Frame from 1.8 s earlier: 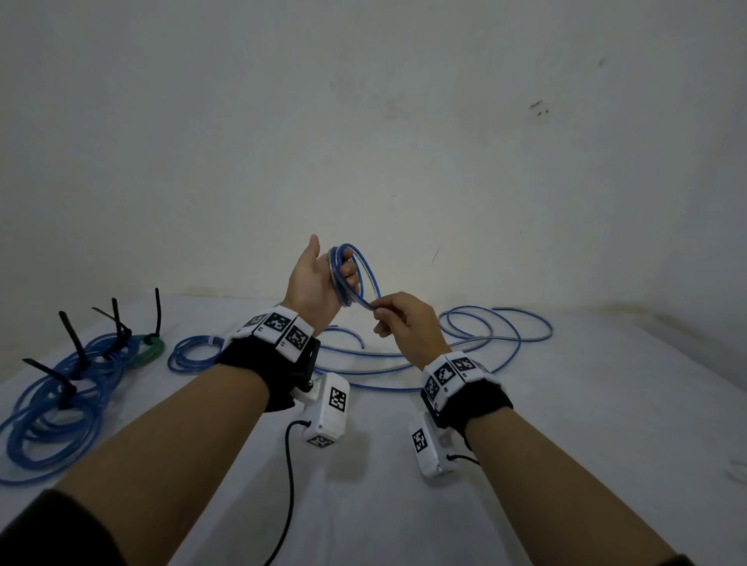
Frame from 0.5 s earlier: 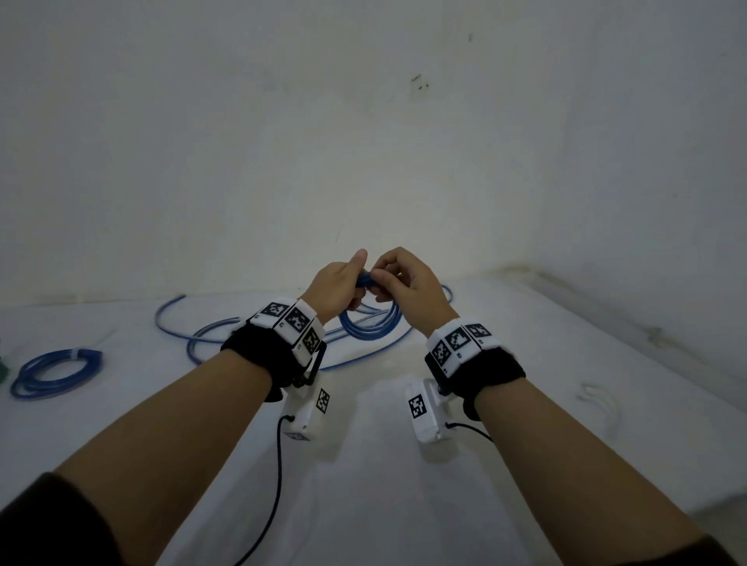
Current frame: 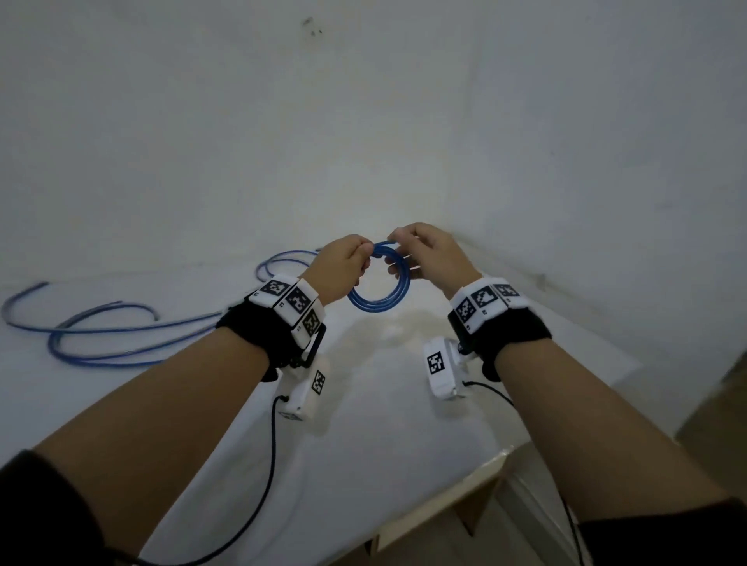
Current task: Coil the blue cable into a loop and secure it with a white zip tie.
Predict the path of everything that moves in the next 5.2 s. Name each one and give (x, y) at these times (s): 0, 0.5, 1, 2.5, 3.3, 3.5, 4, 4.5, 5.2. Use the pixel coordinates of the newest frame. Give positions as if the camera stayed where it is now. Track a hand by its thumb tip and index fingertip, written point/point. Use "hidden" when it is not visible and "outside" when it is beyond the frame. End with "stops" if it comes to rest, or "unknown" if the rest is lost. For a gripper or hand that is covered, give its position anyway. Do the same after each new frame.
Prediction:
blue cable: (379, 279) (440, 295) (433, 293) (145, 258) (99, 281) (95, 283) (85, 278) (74, 277) (87, 283)
white zip tie: hidden hidden hidden (189, 228) (114, 223) (108, 226) (110, 238) (100, 267) (104, 268)
left hand: (368, 244)/(375, 257) (433, 260)/(437, 274) (428, 257)/(431, 271) (110, 225)/(127, 229) (74, 245)/(62, 247) (68, 247)/(61, 254) (72, 249)/(59, 250) (68, 249)/(60, 248) (91, 257)/(86, 254)
right hand: (398, 234)/(393, 245) (511, 332)/(520, 334) (515, 345)/(524, 339) (181, 241)/(170, 248) (103, 239)/(87, 253) (100, 244)/(86, 257) (109, 237)/(108, 230) (116, 252)/(114, 256) (118, 259)/(113, 268)

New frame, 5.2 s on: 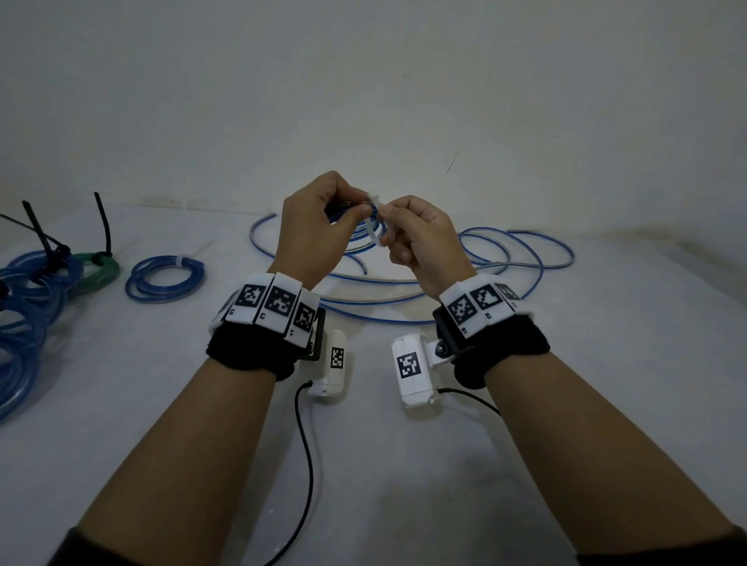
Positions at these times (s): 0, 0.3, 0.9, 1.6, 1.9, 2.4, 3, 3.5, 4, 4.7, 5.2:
blue cable: (356, 231) (364, 231) (378, 242) (394, 252) (394, 255) (388, 246) (390, 240) (282, 211) (178, 215) (155, 279) (155, 279)
white zip tie: (373, 219) (383, 230) (397, 232) (409, 218) (408, 217) (405, 212) (405, 203) (298, 187) (185, 170) (169, 243) (169, 243)
blue cable with a pale stripe: (490, 257) (490, 257) (490, 257) (490, 257) (490, 257) (490, 257) (490, 257) (490, 257) (490, 257) (490, 257) (458, 246)
left hand: (366, 205)/(362, 201) (374, 214)/(371, 208) (388, 225)/(389, 222) (397, 217)/(405, 217) (403, 224)/(403, 220) (403, 215)/(403, 212) (399, 207)/(401, 205) (267, 174)/(293, 166) (147, 200)/(154, 203) (121, 169)/(121, 165) (288, 224)/(285, 227)
right hand: (385, 211)/(385, 221) (390, 202)/(391, 210) (401, 204)/(404, 208) (405, 196)/(413, 202) (400, 197)/(408, 206) (396, 190)/(406, 204) (391, 180)/(401, 193) (279, 162)/(285, 185) (196, 187)/(197, 196) (198, 261)/(224, 273) (334, 312)/(344, 302)

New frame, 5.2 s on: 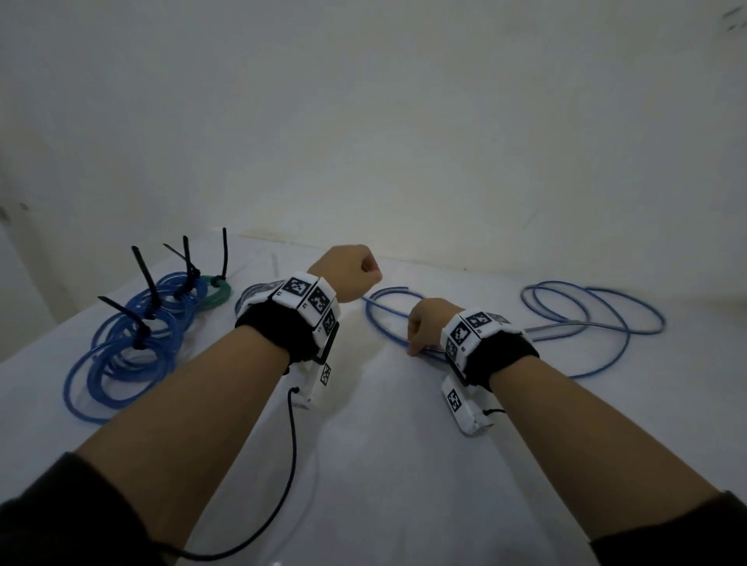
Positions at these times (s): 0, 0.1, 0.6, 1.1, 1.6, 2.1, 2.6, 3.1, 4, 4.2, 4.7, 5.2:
blue cable with a pale stripe: (560, 317) (569, 321) (591, 321) (543, 241) (543, 219) (492, 260) (546, 265) (584, 249) (492, 243) (491, 246) (474, 213) (431, 217)
left hand: (379, 269)/(375, 270) (389, 284)/(387, 285) (430, 311)/(429, 303) (433, 281)/(435, 289) (435, 219)/(462, 228) (472, 208)/(484, 207) (444, 242)/(443, 265) (442, 246)/(464, 269) (433, 213)/(432, 234) (438, 224)/(441, 252) (415, 183)/(431, 195) (426, 205)/(422, 222)
right hand: (409, 352)/(418, 343) (419, 346)/(422, 339) (469, 306)/(464, 308) (553, 245)/(534, 244) (540, 255)/(526, 243) (477, 264)/(470, 263) (484, 257)/(482, 257) (482, 244)/(463, 258) (504, 248)/(503, 249) (510, 239)/(513, 244) (491, 252)/(481, 250) (438, 259)/(435, 248)

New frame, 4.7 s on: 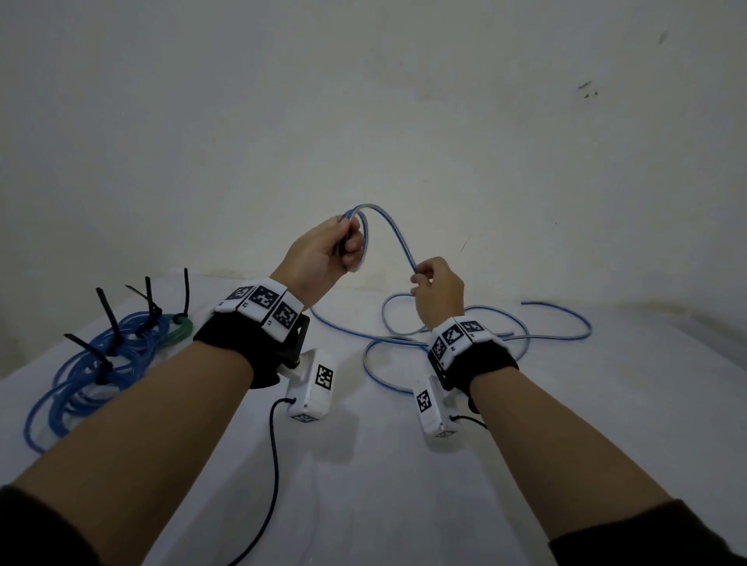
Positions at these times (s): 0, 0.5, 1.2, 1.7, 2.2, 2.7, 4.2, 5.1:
blue cable with a pale stripe: (388, 243) (353, 248) (388, 264) (391, 248) (376, 279) (374, 275) (359, 258) (375, 274)
left hand: (346, 222)/(357, 230) (359, 238)/(358, 252) (352, 245)/(355, 261) (355, 247)/(359, 264) (366, 255)/(362, 278) (360, 228)/(362, 254) (367, 253)/(366, 257) (369, 265)/(368, 278)
right hand: (422, 274)/(414, 273) (374, 282)/(371, 274) (398, 268)/(390, 270) (381, 267)/(376, 275) (391, 297)/(390, 294) (419, 275)/(413, 273) (366, 305)/(363, 294) (405, 287)/(401, 296)

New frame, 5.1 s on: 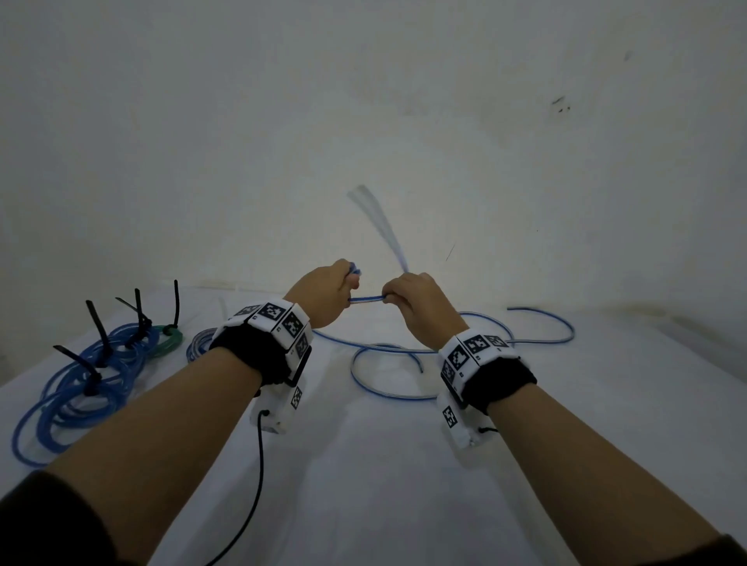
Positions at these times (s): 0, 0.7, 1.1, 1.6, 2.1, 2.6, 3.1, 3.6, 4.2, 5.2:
blue cable with a pale stripe: (360, 282) (354, 311) (364, 277) (360, 269) (368, 270) (387, 284) (446, 319) (623, 364) (735, 405) (543, 333)
left hand: (353, 273)/(352, 286) (367, 274)/(359, 300) (344, 246)/(356, 259) (330, 239)/(344, 248) (346, 232)/(369, 252) (377, 243)/(386, 270) (440, 273)/(440, 285) (616, 320)/(626, 346) (732, 358)/(735, 386) (526, 294)/(532, 318)
right hand: (388, 294)/(385, 303) (384, 286)/(382, 283) (408, 299)/(409, 290) (397, 293)/(379, 283) (377, 313)/(376, 310) (425, 265)/(424, 268) (462, 282)/(458, 283) (645, 324)/(642, 326) outside (583, 322)/(580, 315)

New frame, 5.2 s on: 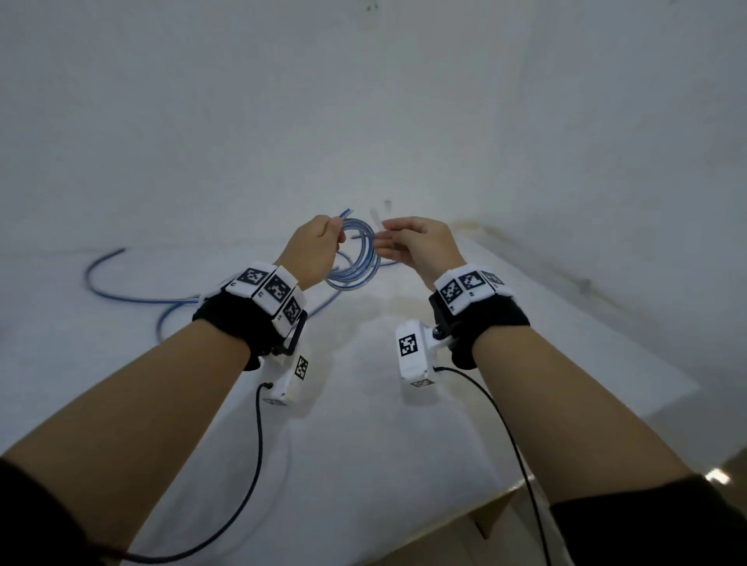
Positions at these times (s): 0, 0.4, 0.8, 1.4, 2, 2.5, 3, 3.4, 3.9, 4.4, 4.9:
blue cable with a pale stripe: (353, 253) (190, 244) (164, 250) (195, 259) (204, 265) (204, 252) (215, 252) stops
white zip tie: (381, 219) (249, 195) (192, 215) (227, 213) (233, 219) (233, 214) (227, 222) (225, 224) (226, 225) (227, 226) (234, 229)
left hand: (333, 215)/(340, 240) (160, 206)/(176, 232) (137, 213)/(152, 235) (187, 214)/(191, 237) (205, 224)/(207, 233) (200, 210)/(201, 219) (205, 207)/(207, 214) (206, 207)/(207, 213) (206, 208)/(210, 214) (210, 211)/(213, 215) (218, 218)/(221, 222)
right hand: (389, 237)/(383, 230) (235, 215)/(226, 222) (183, 236)/(177, 245) (214, 221)/(202, 234) (227, 219)/(222, 218) (241, 204)/(231, 214) (235, 211)/(232, 223) (232, 215)/(229, 229) (234, 218)/(229, 230) (235, 217)/(231, 231) (239, 211)/(231, 217)

